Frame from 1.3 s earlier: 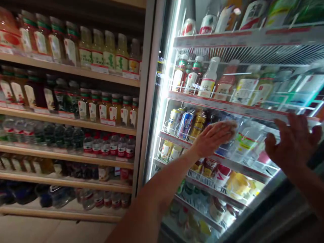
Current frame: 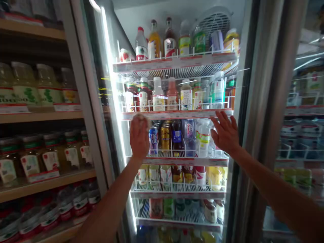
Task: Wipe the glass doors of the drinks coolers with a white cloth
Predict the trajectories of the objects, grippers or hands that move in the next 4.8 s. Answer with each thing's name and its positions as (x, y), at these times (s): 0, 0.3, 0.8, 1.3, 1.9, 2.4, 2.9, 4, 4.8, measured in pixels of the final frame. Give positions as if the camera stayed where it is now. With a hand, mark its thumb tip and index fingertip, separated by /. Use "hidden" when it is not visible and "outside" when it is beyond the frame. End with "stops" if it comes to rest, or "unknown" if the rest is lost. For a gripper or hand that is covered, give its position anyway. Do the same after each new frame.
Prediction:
white cloth: (140, 122) (168, 150) (123, 132) (131, 103) (160, 90) (133, 70) (196, 85) (220, 151) (181, 152)
left hand: (155, 137)/(157, 126) (159, 157)/(168, 153) (135, 144)/(135, 134) (141, 117)/(140, 104) (157, 103)/(163, 92) (150, 84)/(151, 68) (192, 98)/(202, 88) (178, 139)/(173, 121) (156, 160)/(148, 148)
right hand: (210, 130)/(211, 116) (211, 130)/(210, 116) (211, 130)/(211, 117) (211, 130)/(212, 118) (206, 113)/(211, 97) (207, 112)/(211, 97) (220, 111)/(227, 94) (220, 156)/(217, 147) (186, 158)/(177, 151)

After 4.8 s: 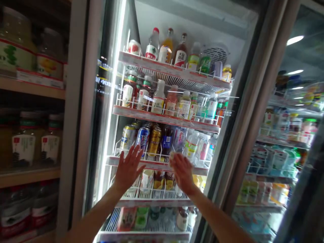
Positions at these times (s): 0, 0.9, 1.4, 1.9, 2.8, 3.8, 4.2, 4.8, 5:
white cloth: (174, 159) (166, 178) (179, 161) (217, 140) (138, 128) (157, 148) (156, 142) (141, 116) (151, 115)
left hand: (146, 164)/(143, 150) (144, 165)/(142, 152) (144, 168)/(142, 155) (144, 167)/(142, 155) (141, 132)/(137, 118) (152, 156)/(163, 149) (153, 151)/(161, 142) (146, 126)/(141, 110) (155, 120)/(150, 103)
right hand: (177, 165)/(171, 157) (174, 178)/(165, 174) (184, 163)/(176, 157) (206, 152)/(210, 143) (194, 148)/(198, 137) (195, 148)/(196, 138) (194, 147)/(194, 138) stops

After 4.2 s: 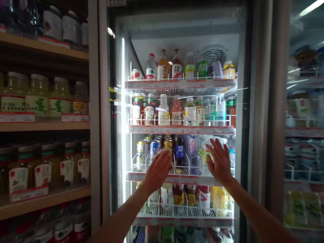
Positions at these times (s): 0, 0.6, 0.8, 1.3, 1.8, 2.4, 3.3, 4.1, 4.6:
white cloth: (166, 155) (147, 132) (156, 130) (169, 128) (159, 109) (154, 93) (177, 106) (147, 100) (176, 116)
left hand: (164, 164)/(169, 154) (154, 141)/(147, 127) (161, 133)/(153, 119) (164, 133)/(169, 120) (158, 115)/(159, 101) (157, 100)/(157, 88) (173, 112)/(179, 99) (156, 110)/(153, 95) (173, 125)/(174, 109)
right hand: (207, 155)/(204, 145) (208, 155)/(204, 146) (208, 155)/(204, 147) (208, 156)/(204, 148) (208, 156)/(204, 148) (208, 156)/(204, 148) (209, 155)/(203, 147) (209, 155)/(203, 147) (191, 146)/(186, 135)

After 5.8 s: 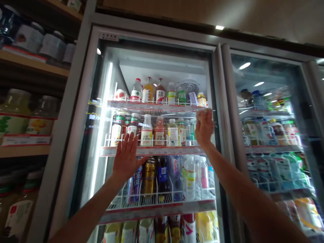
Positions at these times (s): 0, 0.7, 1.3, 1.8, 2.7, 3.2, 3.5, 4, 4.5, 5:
white cloth: (204, 115) (213, 127) (197, 161) (188, 192) (142, 213) (135, 216) (128, 228) (127, 190) (100, 180) (132, 196)
left hand: (147, 157)/(136, 136) (147, 157)/(136, 138) (142, 190)/(137, 173) (140, 203)/(135, 185) (111, 215)/(116, 192) (109, 214)/(116, 192) (107, 214)/(115, 194) (96, 228)/(99, 207) (66, 240)/(69, 213) outside/(77, 220)
right hand: (197, 123)/(199, 111) (204, 136)/(205, 124) (198, 173)/(192, 163) (193, 203)/(184, 195) (150, 219)/(137, 215) (143, 226)/(131, 221) (139, 229)/(126, 226) (132, 206)/(119, 199) (101, 203)/(90, 196) (140, 207)/(127, 201)

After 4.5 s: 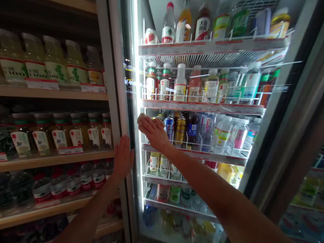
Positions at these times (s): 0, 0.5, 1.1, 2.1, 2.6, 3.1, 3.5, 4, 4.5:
white cloth: (143, 122) (168, 137) (198, 141) (251, 145) (208, 134) (218, 121) (231, 107) (251, 94) hidden
left hand: (131, 150)/(129, 138) (136, 154)/(135, 141) (173, 154)/(172, 140) (182, 154)/(178, 140) (173, 142)/(165, 127) (168, 141)/(161, 126) (167, 141)/(161, 127) (167, 141)/(161, 127) (168, 143)/(162, 129)
right hand: (147, 136)/(139, 131) (174, 145)/(165, 139) (203, 153)/(194, 146) (236, 155)/(248, 144) (214, 143)/(212, 132) (214, 131)/(214, 118) (217, 123)/(219, 109) (226, 114)/(231, 97) unknown

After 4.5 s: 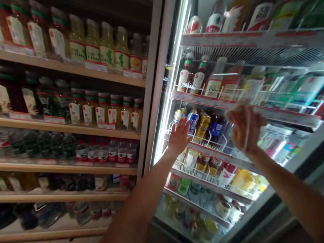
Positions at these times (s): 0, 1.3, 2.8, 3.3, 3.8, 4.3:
white cloth: hidden (282, 112) (193, 90) (195, 93) (201, 103) (238, 122)
left hand: (193, 136)/(190, 121) (276, 122)/(275, 107) (207, 104)/(209, 90) (202, 104)/(198, 93) (201, 115)/(202, 103) (229, 125)/(243, 115)

